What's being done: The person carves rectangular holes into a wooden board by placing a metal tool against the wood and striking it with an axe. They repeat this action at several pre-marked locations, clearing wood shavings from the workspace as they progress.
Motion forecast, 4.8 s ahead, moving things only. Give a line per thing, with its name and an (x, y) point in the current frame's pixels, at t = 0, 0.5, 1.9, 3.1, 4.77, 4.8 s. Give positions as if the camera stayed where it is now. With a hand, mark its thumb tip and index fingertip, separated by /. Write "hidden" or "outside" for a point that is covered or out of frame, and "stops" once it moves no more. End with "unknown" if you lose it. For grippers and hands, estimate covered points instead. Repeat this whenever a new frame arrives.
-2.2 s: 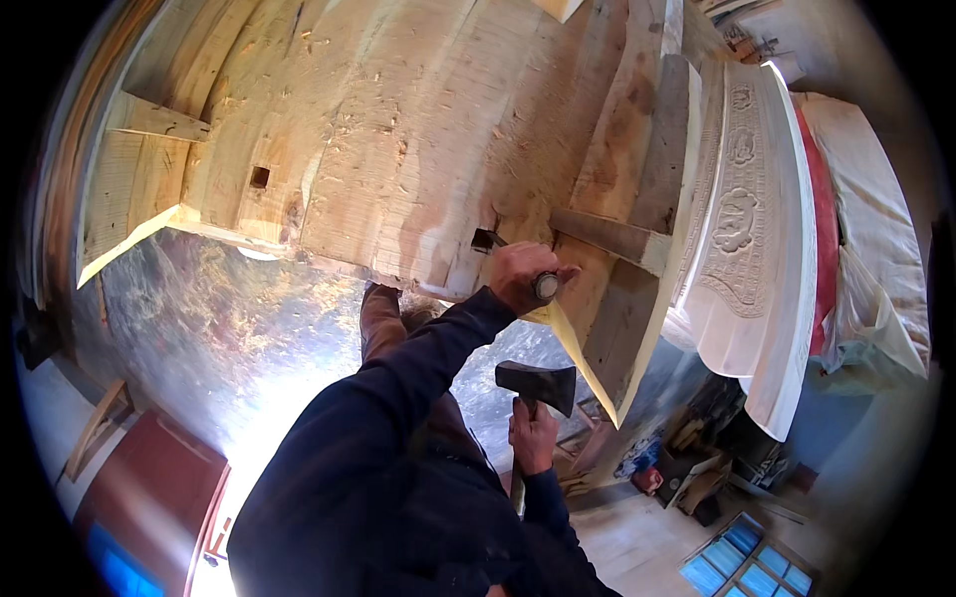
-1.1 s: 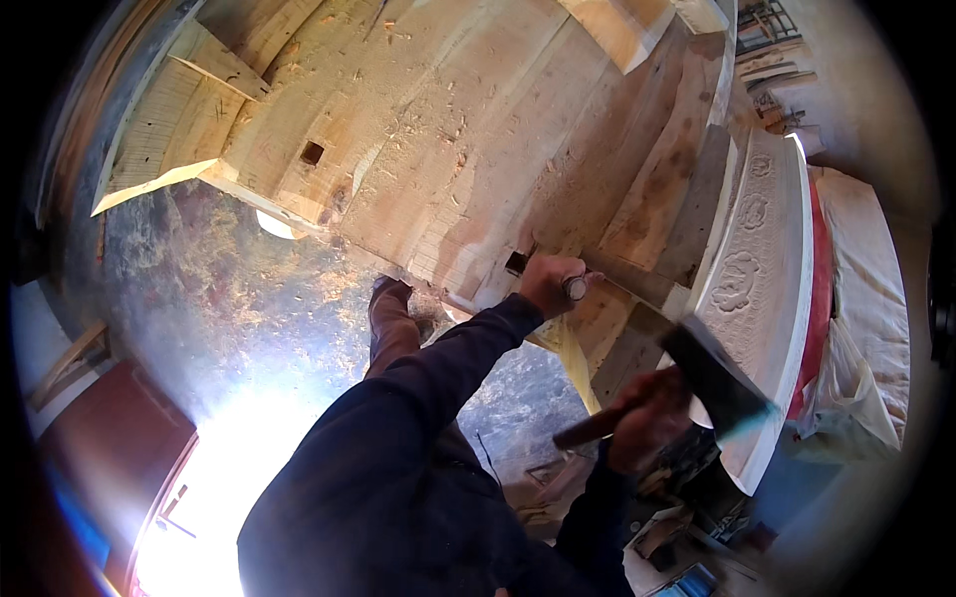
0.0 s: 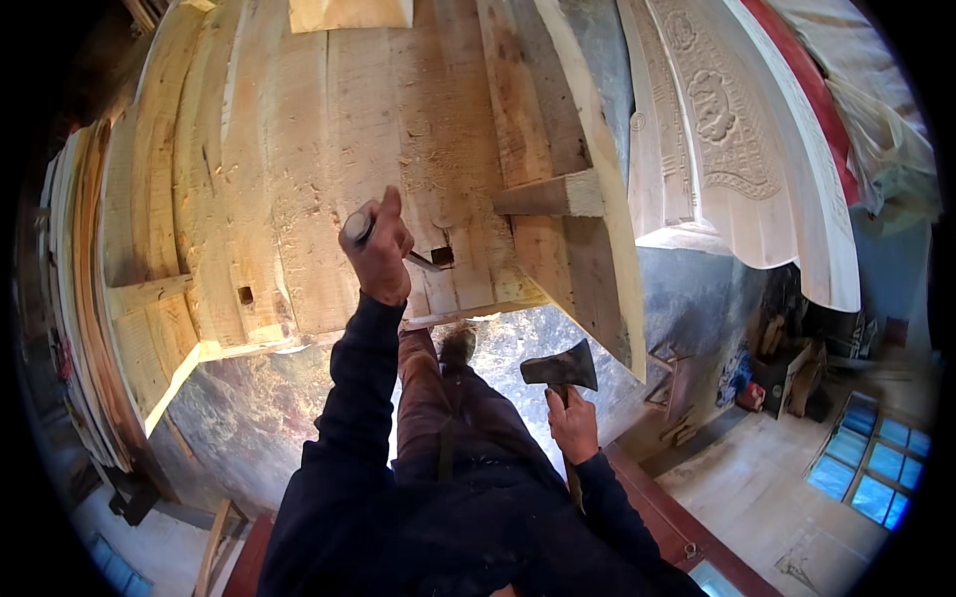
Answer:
metal chisel with round wooden handle: (391, 246) (468, 293) (414, 272) (392, 249) (404, 259) (408, 258)
axe with wooden handle: (562, 387) (554, 392) (541, 389) (524, 383) (527, 394) (527, 393)
left hand: (394, 191)/(391, 229) (508, 287)/(483, 299) (410, 242)/(414, 269) (389, 196)/(387, 232) (390, 220)/(393, 254) (396, 221)/(399, 253)
right hand: (550, 395)/(553, 396) (539, 402)/(548, 405) (528, 406)/(536, 407) (517, 397)/(525, 402) (521, 407)/(530, 414) (521, 408)/(530, 415)

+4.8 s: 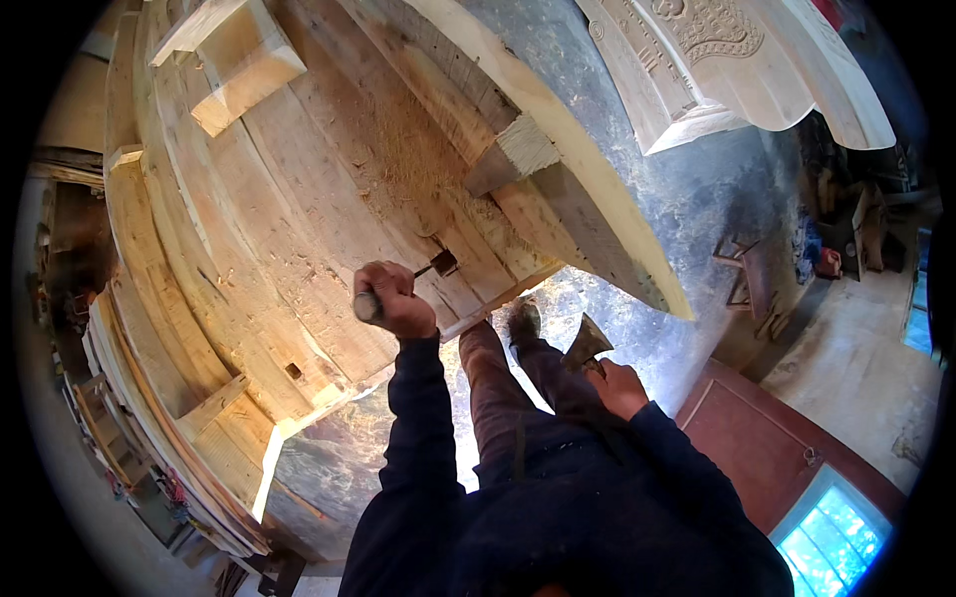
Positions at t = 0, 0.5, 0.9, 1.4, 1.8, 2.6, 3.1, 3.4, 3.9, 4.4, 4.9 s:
metal chisel with round wooden handle: (396, 288) (424, 289) (402, 243) (414, 286) (450, 354) (399, 398) (381, 280) (403, 253) (435, 247) (480, 246) (453, 223)
axe with wooden handle: (592, 355) (584, 359) (578, 354) (585, 358) (594, 362) (620, 345) (640, 353) (631, 333) (615, 189) (575, 198) (598, 295)
left hand: (366, 262)/(388, 287) (419, 261)/(431, 281) (405, 204)/(412, 225) (420, 276)/(405, 278) (472, 346)/(465, 357) (361, 356)/(374, 375) (374, 236)/(377, 257) (410, 212)/(404, 234) (449, 218)/(449, 241) (500, 223)/(488, 233) (479, 193)/(465, 214)
right hand: (589, 373)/(602, 376) (583, 375)/(597, 378) (578, 372)/(592, 373) (582, 377)/(596, 383) (596, 383)/(612, 377) (618, 367)/(630, 359) (622, 372)/(633, 377) (603, 351)/(613, 355) (519, 222)/(521, 223) (536, 206)/(539, 235) (582, 317)/(593, 320)

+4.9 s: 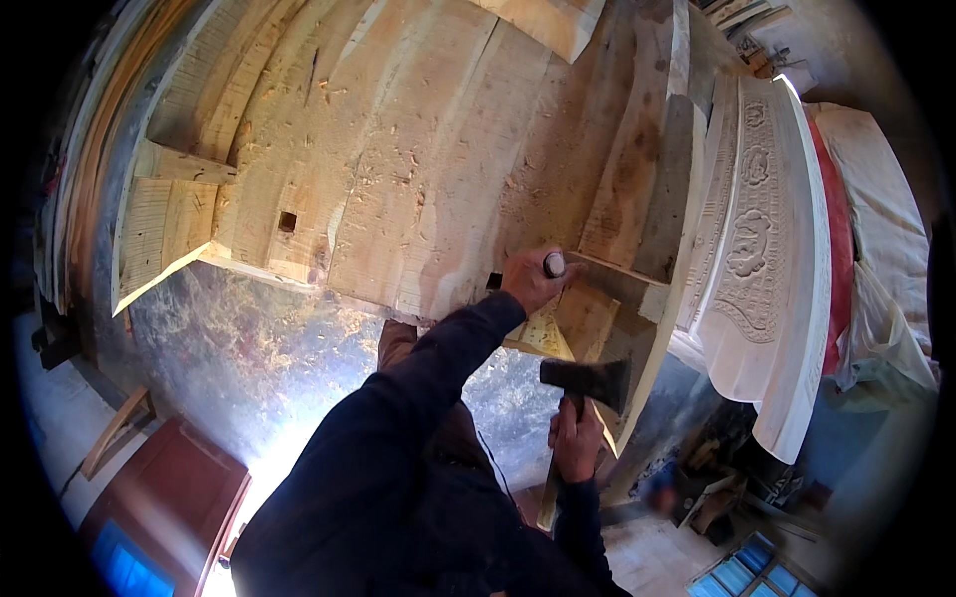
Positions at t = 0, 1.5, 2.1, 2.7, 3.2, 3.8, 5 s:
metal chisel with round wooden handle: (541, 270) (530, 267) (526, 269) (543, 275) (535, 248) (543, 276) (537, 307)
axe with wooden handle: (581, 398) (712, 352) (590, 296) (613, 389) (755, 309) (610, 295) (592, 409)
left hand: (578, 274)/(554, 274) (571, 249)/(550, 262) (569, 267)/(550, 271) (585, 255)/(570, 263) (570, 222)/(558, 232) (582, 257)/(569, 263) (579, 308)/(561, 313)
right hand: (562, 403)/(561, 410) (704, 331)/(680, 325) (580, 297)/(583, 298) (592, 400)/(588, 405) (771, 288)/(731, 280) (616, 294)/(619, 300) (575, 420)/(573, 425)

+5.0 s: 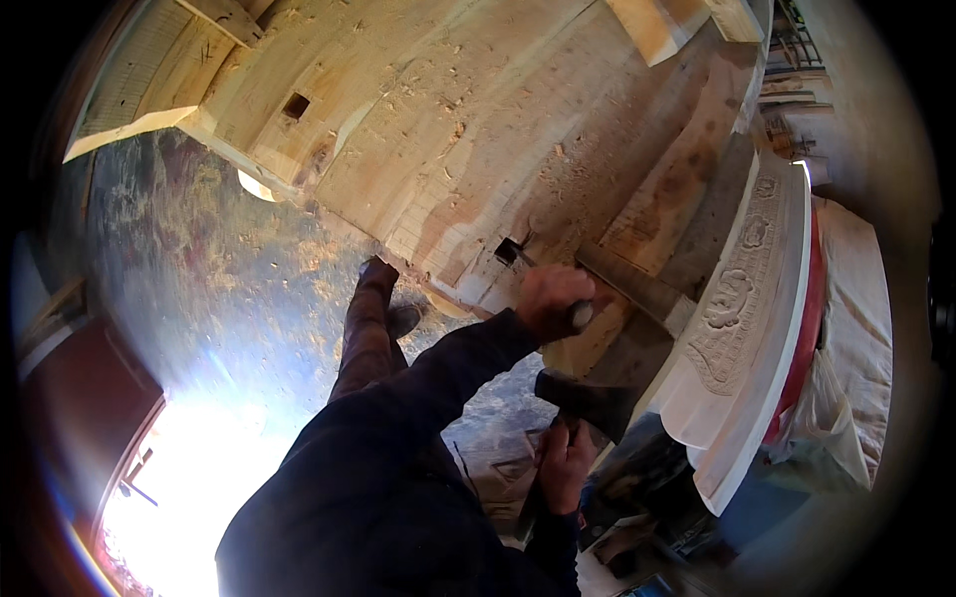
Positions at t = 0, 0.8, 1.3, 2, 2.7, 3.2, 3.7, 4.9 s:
metal chisel with round wooden handle: (554, 290) (544, 253) (548, 263) (562, 291) (558, 275) (554, 270) (556, 271) (562, 264)
axe with wooden handle: (578, 416) (618, 302) (626, 325) (595, 420) (738, 458) (722, 433) (603, 401) (665, 400)
left hand: (599, 303)/(579, 303) (599, 243)/(576, 248) (591, 262)/(569, 267) (613, 298)/(591, 301) (605, 275)/(574, 279) (593, 276)/(573, 277) (593, 280)/(566, 284) (600, 263)/(583, 265)
right hand: (558, 425)/(552, 430) (642, 314)/(630, 328) (616, 348)/(609, 360) (579, 423)/(569, 426) (738, 448)/(716, 424) (706, 409)/(671, 401) (587, 396)/(572, 404) (648, 398)/(630, 392)

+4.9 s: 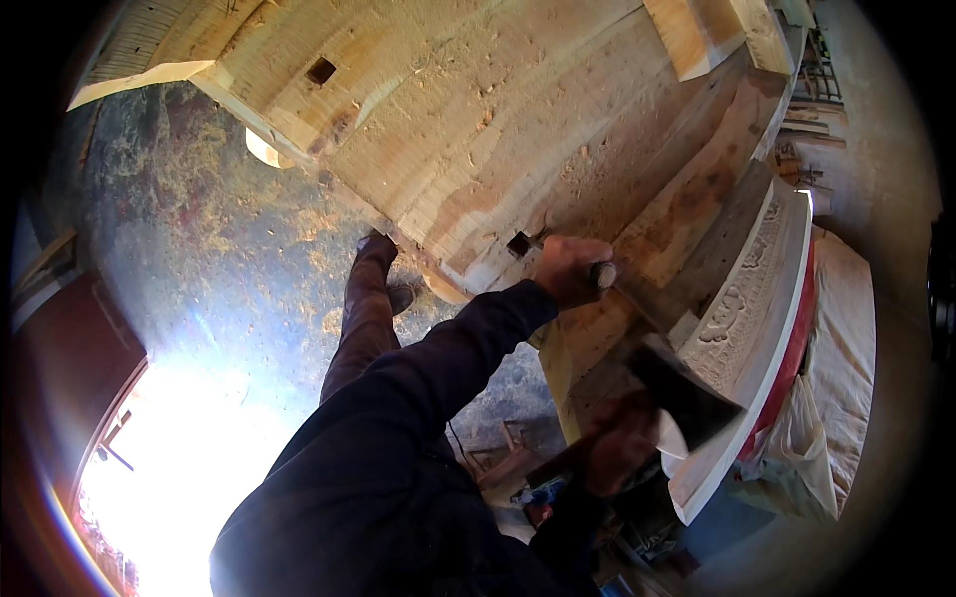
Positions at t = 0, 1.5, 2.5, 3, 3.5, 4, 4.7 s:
metal chisel with round wooden handle: (577, 264) (574, 281) (569, 266) (572, 263) (581, 239) (563, 298) (572, 278)
axe with wooden handle: (662, 409) (588, 410) (725, 457) (733, 423) (610, 385) (593, 414) (688, 471)
left hand: (613, 269)/(597, 269) (616, 289)/(597, 290) (612, 271)/(586, 272) (605, 271)/(585, 268) (609, 261)/(593, 263) (610, 311)/(584, 310) (607, 290)/(586, 284)
right hand: (646, 406)/(629, 398) (574, 410)/(561, 417) (723, 443)/(701, 412) (719, 403)/(674, 399) (591, 381)/(577, 390) (576, 413)/(562, 419) (673, 440)/(650, 418)

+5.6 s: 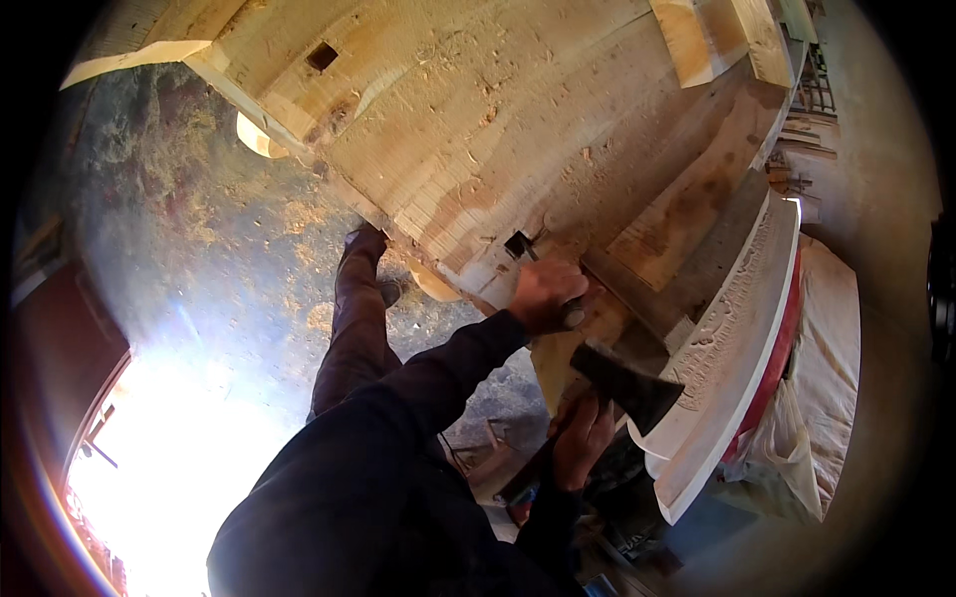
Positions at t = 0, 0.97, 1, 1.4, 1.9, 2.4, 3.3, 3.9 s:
metal chisel with round wooden handle: (553, 288) (579, 327) (579, 328) (585, 353) (574, 315) (560, 292) (556, 283) (557, 276)
axe with wooden handle: (612, 401) (568, 440) (565, 440) (544, 439) (512, 435) (561, 434) (638, 467) (601, 368)
left hand: (594, 291)/(572, 296) (635, 343)/(610, 343) (634, 344)/(608, 345) (631, 358)/(609, 362) (620, 323)/(602, 328) (603, 314)/(581, 305) (598, 304)/(569, 292) (600, 289)/(570, 283)
right hand: (595, 393)/(577, 401) (553, 440)/(539, 449) (551, 441)/(539, 449) (525, 448)/(521, 454) (499, 446)/(500, 452) (529, 443)/(544, 438) (607, 430)/(578, 433) (569, 356)/(558, 371)

